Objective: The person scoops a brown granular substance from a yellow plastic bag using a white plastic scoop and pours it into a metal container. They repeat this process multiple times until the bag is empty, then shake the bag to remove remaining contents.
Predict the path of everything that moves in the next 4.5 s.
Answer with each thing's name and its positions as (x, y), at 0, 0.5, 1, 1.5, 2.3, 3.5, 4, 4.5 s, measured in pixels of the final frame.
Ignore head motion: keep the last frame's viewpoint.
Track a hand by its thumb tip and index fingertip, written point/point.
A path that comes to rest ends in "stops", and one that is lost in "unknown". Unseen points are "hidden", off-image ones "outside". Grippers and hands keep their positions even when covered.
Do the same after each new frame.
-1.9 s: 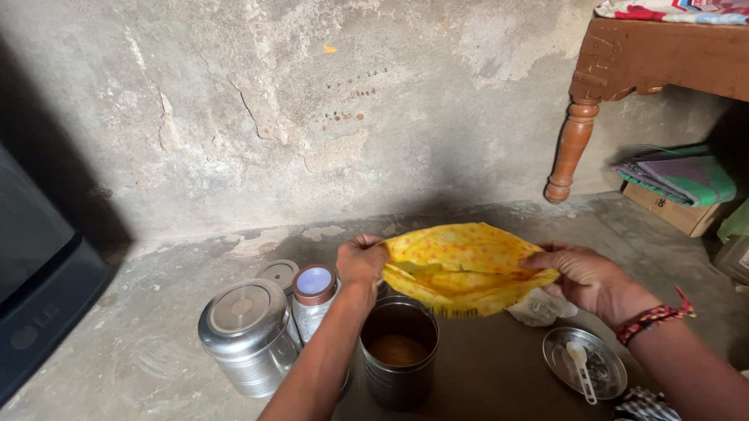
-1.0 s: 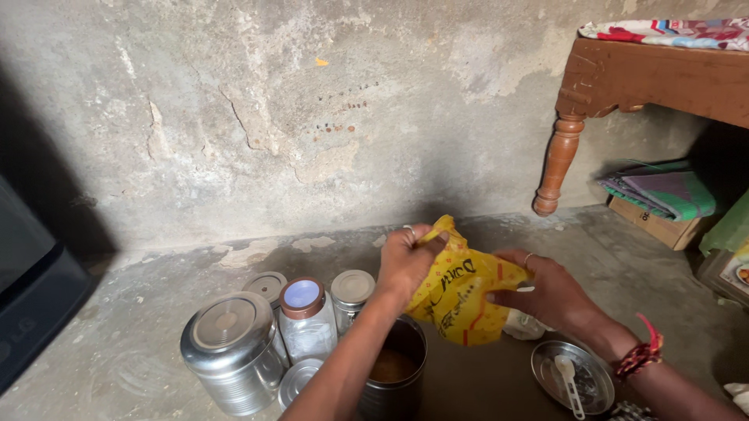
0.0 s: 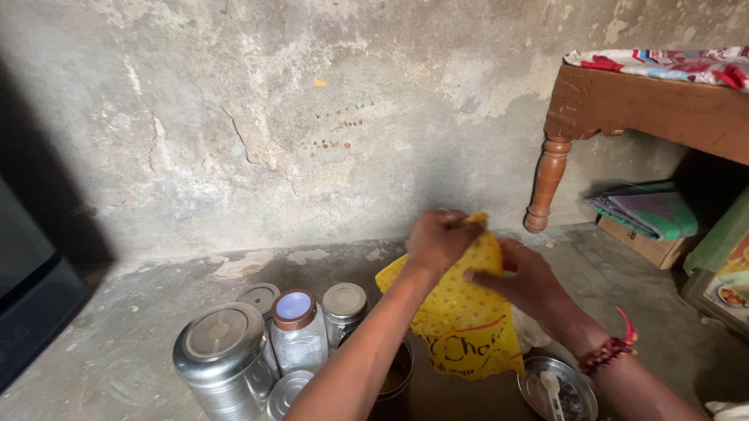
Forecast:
yellow printed plastic bag: (463, 306) (499, 299) (443, 235) (442, 306) (456, 385) (455, 371) (455, 366) (451, 323)
left hand: (478, 227)/(473, 227) (427, 246)/(431, 233) (433, 177)/(431, 179) (423, 206)/(427, 206) (434, 324)/(438, 310) (454, 310)/(460, 306) (466, 297)/(453, 279) (453, 245)/(442, 249)
right hand: (472, 277)/(478, 258) (549, 238)/(540, 231) (446, 263)/(467, 198) (464, 230)/(460, 224) (442, 339)/(454, 306) (487, 358)/(497, 365) (467, 320)/(467, 319) (454, 281)/(469, 275)

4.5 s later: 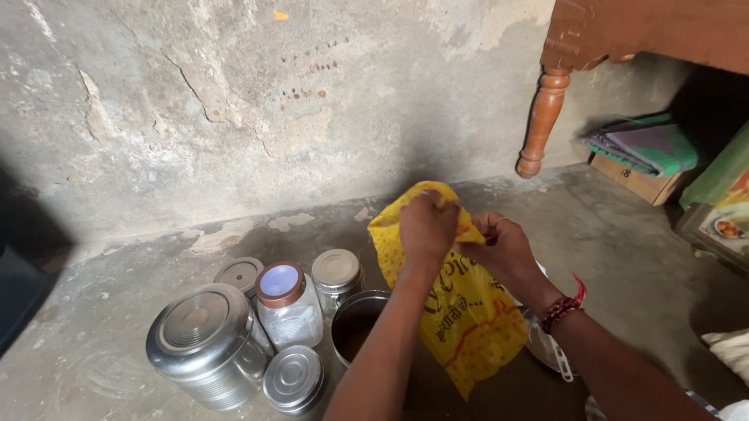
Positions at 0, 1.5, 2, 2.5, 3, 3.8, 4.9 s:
yellow printed plastic bag: (456, 292) (460, 221) (441, 231) (440, 202) (450, 198) (472, 205) (490, 220)
left hand: (456, 203)/(442, 209) (459, 198)/(417, 156) (459, 242)/(416, 205) (462, 247)/(411, 194) (432, 227)/(431, 211) (492, 230)/(436, 185) (502, 237)/(480, 210)
right hand: (458, 245)/(474, 237) (491, 194)/(487, 191) (473, 210)/(469, 206) (473, 209)/(461, 208) (477, 187)/(511, 141) (485, 186)/(465, 187) (496, 225)/(485, 212)

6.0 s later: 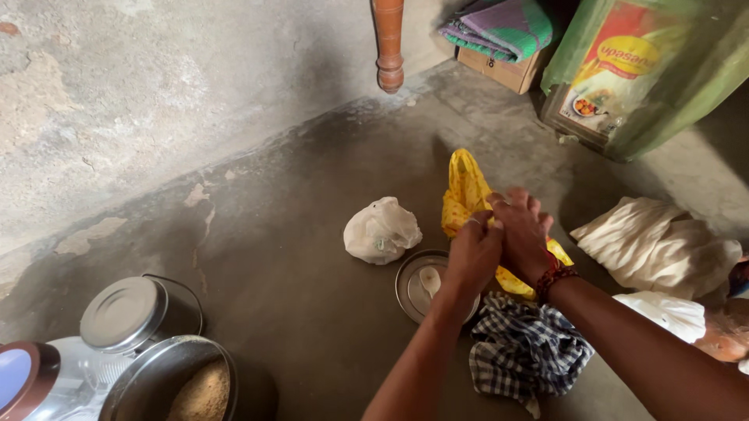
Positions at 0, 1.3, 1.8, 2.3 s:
yellow printed plastic bag: (486, 222) (461, 299) stops
white plastic scoop: (432, 284) (265, 282) outside outside
left hand: (497, 223)/(491, 212) (180, 285)/(171, 266) outside/(38, 412) (107, 388)/(125, 369)
right hand: (484, 228)/(488, 198) (242, 325)/(248, 294) outside outside

